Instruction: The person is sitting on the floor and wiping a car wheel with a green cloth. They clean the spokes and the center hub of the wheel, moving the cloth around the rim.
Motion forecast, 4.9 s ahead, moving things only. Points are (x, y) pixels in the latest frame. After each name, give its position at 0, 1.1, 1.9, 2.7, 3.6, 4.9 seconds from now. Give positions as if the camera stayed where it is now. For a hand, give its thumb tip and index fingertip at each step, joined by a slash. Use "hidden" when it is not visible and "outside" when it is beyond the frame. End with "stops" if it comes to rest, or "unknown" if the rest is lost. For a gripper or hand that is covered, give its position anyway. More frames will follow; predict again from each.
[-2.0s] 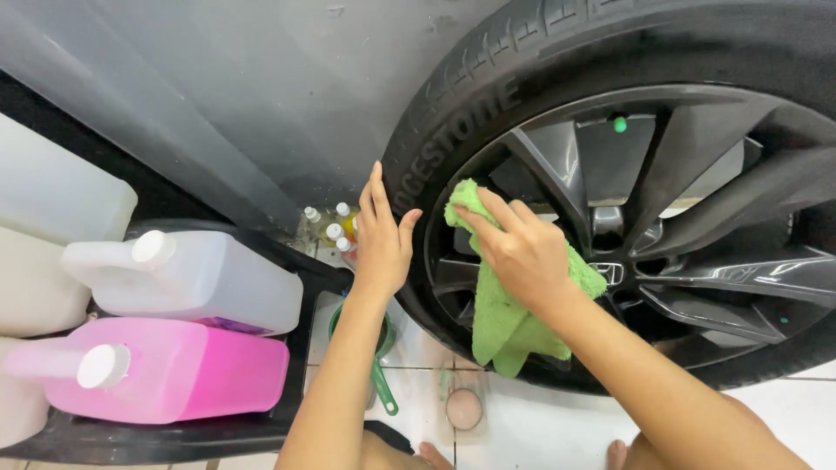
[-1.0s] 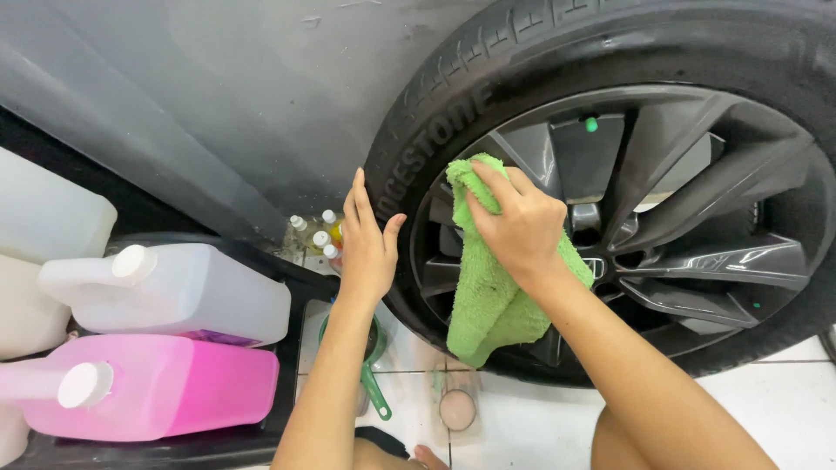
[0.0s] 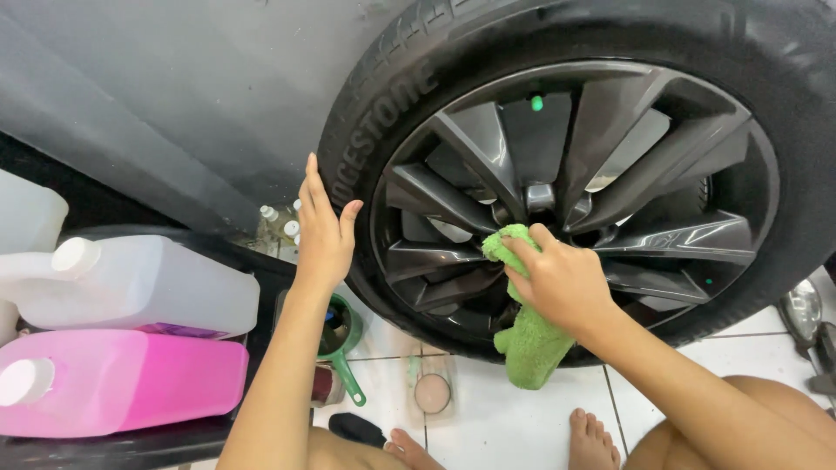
green microfiber cloth: (530, 319) (519, 272) (502, 253) (506, 243) (505, 222) (508, 233)
right hand: (509, 267)/(508, 243) (509, 209)/(521, 183) (490, 188)/(502, 151) (482, 170)/(491, 152) (514, 124)/(518, 107) (512, 140)/(509, 138)

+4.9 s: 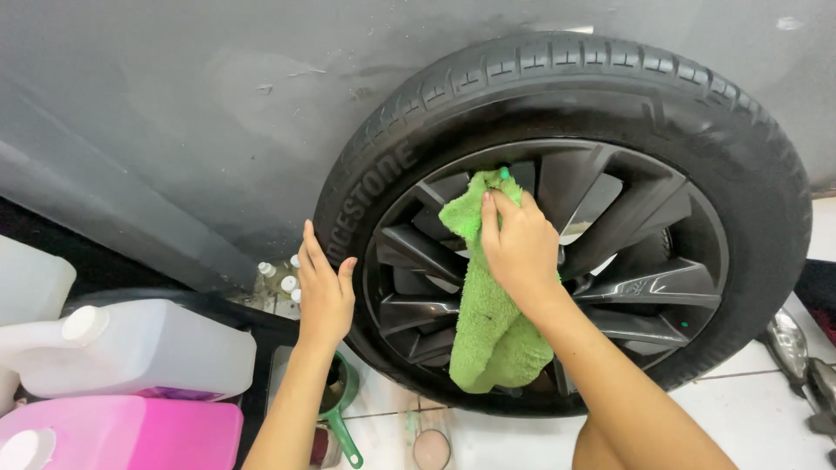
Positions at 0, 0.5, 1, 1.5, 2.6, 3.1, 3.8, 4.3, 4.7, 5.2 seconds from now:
green microfiber cloth: (491, 285) (462, 276) (460, 275) (503, 267) (555, 279) (569, 296) (568, 302) (569, 305) (572, 306) (588, 295)
left hand: (347, 254)/(306, 222) (349, 255)/(307, 223) (348, 257)/(305, 223) (350, 257)/(306, 224) (349, 258)/(306, 223) (369, 265)/(305, 222) (384, 280)/(302, 221) stops
right hand: (488, 201)/(486, 198) (479, 199)/(486, 182) (474, 206)/(477, 192) (492, 185)/(511, 168) (562, 196)/(556, 183) (540, 227)/(544, 202) (543, 240)/(543, 209) (541, 234)/(533, 207) (542, 234)/(534, 212) (582, 213)/(577, 181)

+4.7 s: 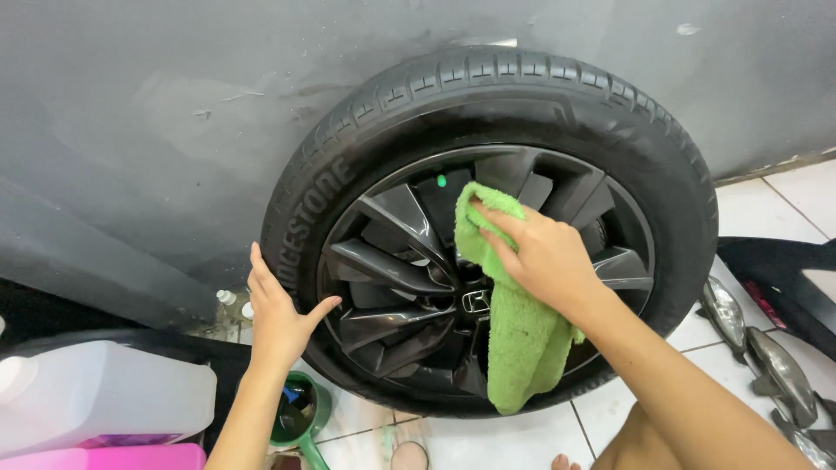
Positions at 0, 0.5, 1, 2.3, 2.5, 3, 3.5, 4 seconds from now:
green microfiber cloth: (519, 300) (533, 288) (536, 306) (516, 298) (516, 279) (512, 291) (515, 281) (519, 284)
right hand: (485, 234)/(476, 213) (520, 211)/(512, 181) (506, 251)/(494, 230) (510, 254)/(507, 207) (516, 214)/(519, 161) (511, 233)/(512, 187) (503, 216)/(508, 164) (506, 227)/(502, 188)

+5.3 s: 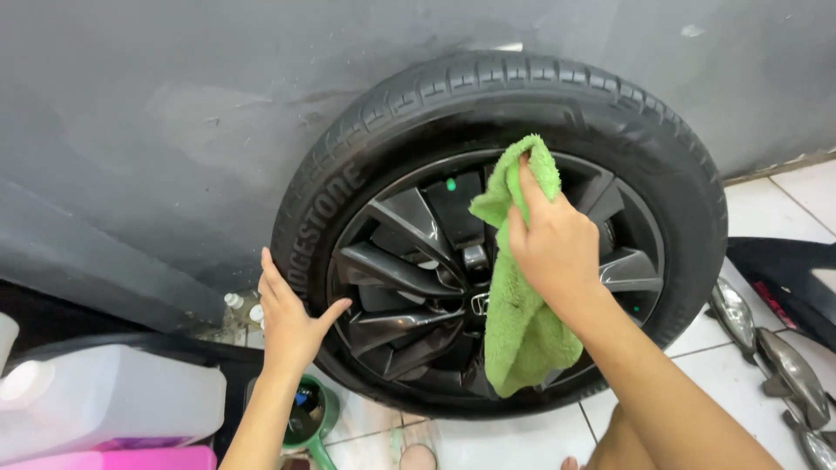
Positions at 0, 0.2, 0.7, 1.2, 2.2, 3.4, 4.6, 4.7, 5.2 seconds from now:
green microfiber cloth: (519, 274) (488, 284) (507, 274) (475, 315) (491, 306) (544, 303) (542, 280) (535, 276) (562, 286)
right hand: (518, 211)/(519, 159) (460, 214)/(458, 170) (505, 216)/(507, 168) (422, 232)/(407, 198) (457, 237)/(440, 204) (531, 243)/(520, 204) (535, 223)/(554, 172) (525, 219)/(536, 164) (562, 227)/(583, 181)

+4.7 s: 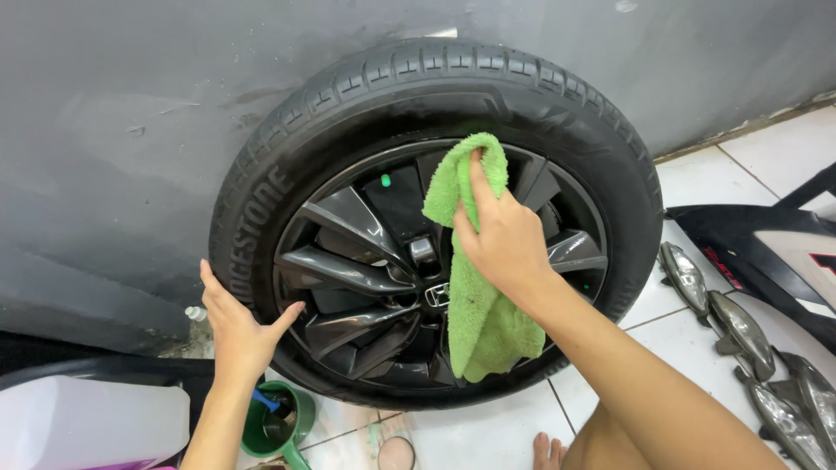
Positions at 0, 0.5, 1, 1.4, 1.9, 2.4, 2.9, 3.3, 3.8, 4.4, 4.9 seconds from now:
green microfiber cloth: (478, 266) (506, 274) (509, 269) (483, 274) (476, 277) (466, 273) (467, 270) (457, 272) (468, 290) (473, 315) (476, 324)
right hand: (464, 210)/(469, 153) (501, 215)/(519, 167) (513, 211)/(524, 158) (470, 217)/(471, 169) (472, 219)/(473, 171) (465, 213)/(467, 165) (471, 214)/(475, 163) (461, 229)/(469, 177) (473, 227)/(469, 200) (459, 258)/(458, 241) (451, 273)/(460, 245)

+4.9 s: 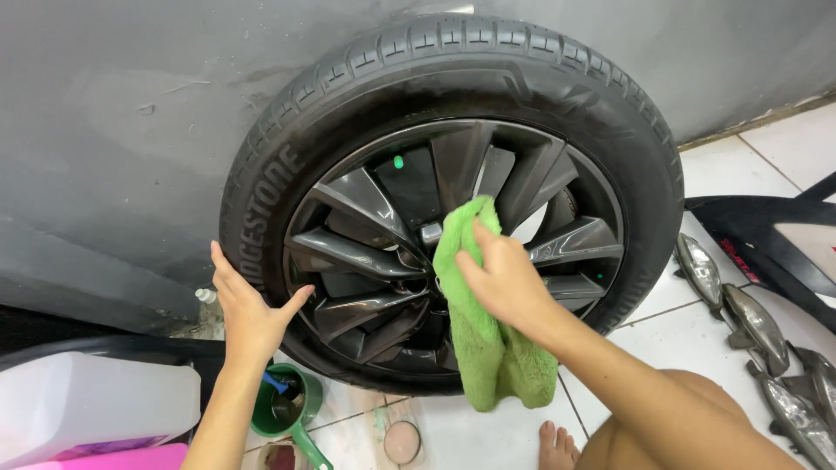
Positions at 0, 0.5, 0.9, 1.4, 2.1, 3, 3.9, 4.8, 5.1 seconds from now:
green microfiber cloth: (486, 311) (493, 327) (499, 343) (468, 312) (482, 309) (498, 322) (523, 295) (528, 286) (525, 285)
right hand: (461, 258)/(471, 231) (464, 279)/(474, 250) (471, 297)/(474, 264) (455, 285)/(446, 233) (467, 270)/(455, 234) (484, 279)/(480, 245) (513, 237)/(512, 200) (523, 224)/(520, 188) (524, 227)/(511, 194)

